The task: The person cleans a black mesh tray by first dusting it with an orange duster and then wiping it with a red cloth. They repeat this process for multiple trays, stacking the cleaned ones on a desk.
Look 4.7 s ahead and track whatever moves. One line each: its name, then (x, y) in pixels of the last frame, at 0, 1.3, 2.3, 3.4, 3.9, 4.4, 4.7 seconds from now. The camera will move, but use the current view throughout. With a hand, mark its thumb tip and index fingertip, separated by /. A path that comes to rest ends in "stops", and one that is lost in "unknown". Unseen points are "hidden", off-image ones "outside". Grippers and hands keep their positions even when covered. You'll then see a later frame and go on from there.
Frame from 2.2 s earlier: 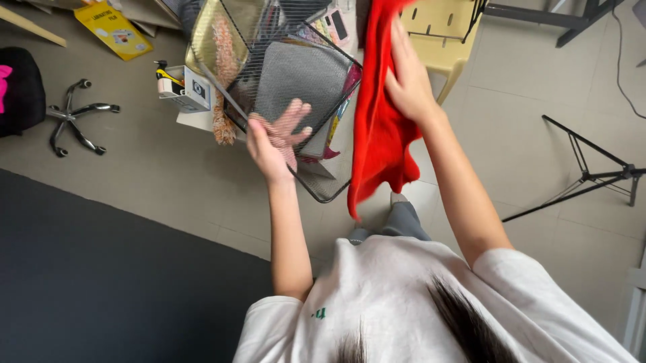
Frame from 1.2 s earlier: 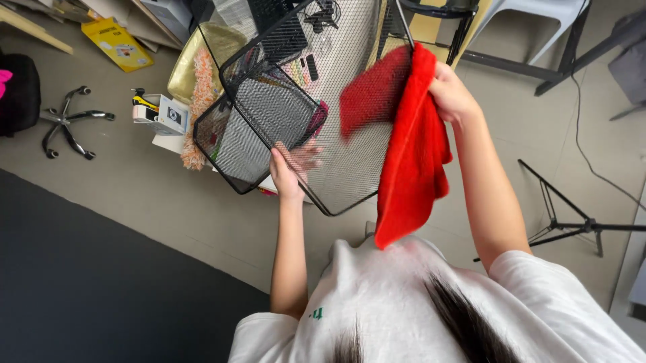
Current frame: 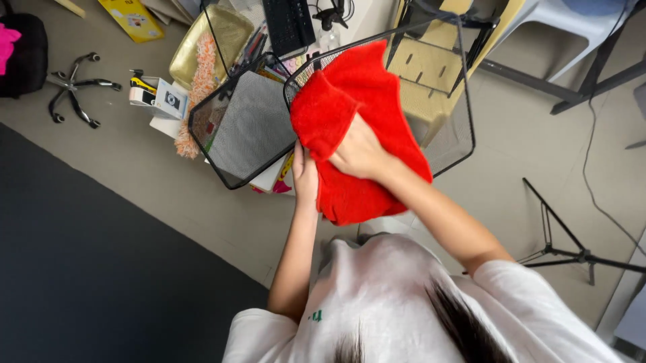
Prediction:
red cloth: (358, 131) (354, 148) (338, 127) (362, 30) outside outside outside
black mesh tray: (382, 106) (281, 119) (270, 141) (280, 107) stops
black mesh tray: (257, 28) (257, 28) (257, 28) (257, 28) (264, 15) outside outside
left hand: (309, 140)/(306, 123) (239, 162)/(229, 145) (215, 177)/(217, 169) (236, 75)/(231, 68) (251, 58)/(245, 59) (203, 34)/(205, 36) (181, 29)/(183, 31)
right hand: (319, 138)/(314, 103) (356, 157)/(348, 141) (330, 114)/(333, 108) (383, 13)/(370, 4) outside outside (239, 9)/(233, 2)

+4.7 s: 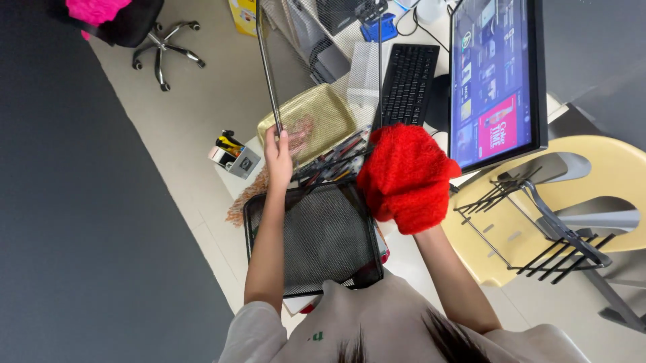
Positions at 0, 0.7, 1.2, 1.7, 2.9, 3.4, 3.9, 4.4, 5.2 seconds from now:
red cloth: (406, 177) (429, 255) outside (401, 333) (399, 315) (349, 275) (344, 243) (355, 248) (402, 217)
black mesh tray: (325, 86) (442, 229) (393, 317) (363, 291) (377, 216) (390, 159) (406, 179) (415, 178) (413, 230)
left hand: (283, 130)/(285, 126) (346, 309)/(349, 289) outside outside (297, 295)/(306, 265) (308, 210)/(313, 177) (344, 199)/(355, 169) (346, 193)/(360, 165) (369, 224)/(378, 202)
right hand: (342, 178)/(342, 164) (416, 205)/(422, 215) outside (437, 301)/(439, 292) (412, 311)/(410, 299) (352, 267)/(365, 259) (321, 254)/(326, 235) (338, 256)/(343, 234) (422, 188)/(434, 172)

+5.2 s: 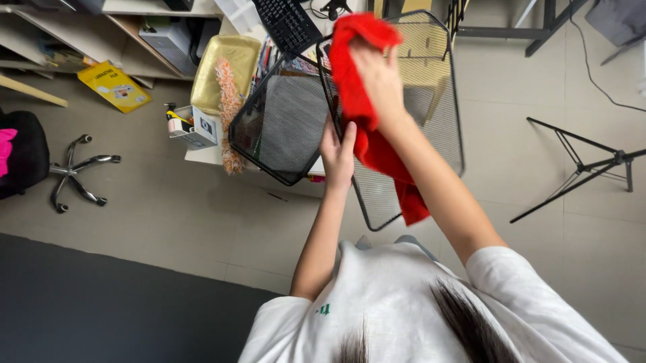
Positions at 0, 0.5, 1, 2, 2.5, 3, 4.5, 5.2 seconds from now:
red cloth: (371, 106) (400, 147) (370, 155) (422, 170) (496, 90) (465, 137) (444, 148) (341, 161)
black mesh tray: (394, 121) (388, 116) (355, 93) (382, 70) (404, 119) (387, 139) (381, 118) (291, 144)
left hand: (350, 126)/(341, 107) (347, 131)/(337, 110) (306, 121)/(303, 101) (342, 116)/(325, 101) (334, 156)/(326, 131) (317, 148)/(337, 109) (327, 209)/(313, 169) (284, 231)/(256, 207)
right hand: (363, 67)/(359, 44) (373, 133)/(379, 105) (350, 183)/(339, 155) (433, 164)/(427, 152) (534, 75)/(501, 51) (452, 167)/(450, 152) (429, 166)/(413, 145) (351, 198)/(333, 183)

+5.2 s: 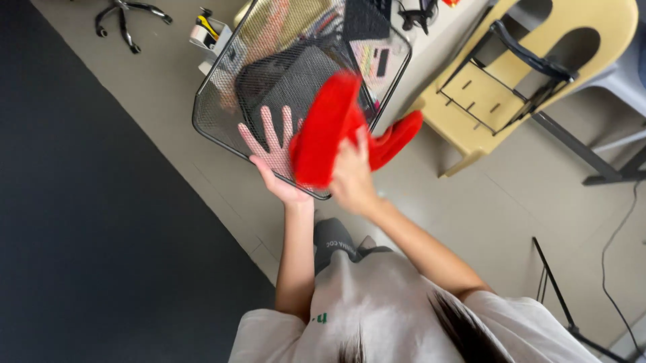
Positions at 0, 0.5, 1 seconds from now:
red cloth: (338, 131) (337, 41) hidden
black mesh tray: (301, 86) (264, 53) (219, 20)
left hand: (249, 156)/(240, 124) (237, 129)/(221, 99) (204, 91)/(185, 63)
right hand: (328, 168)/(319, 146) outside unknown

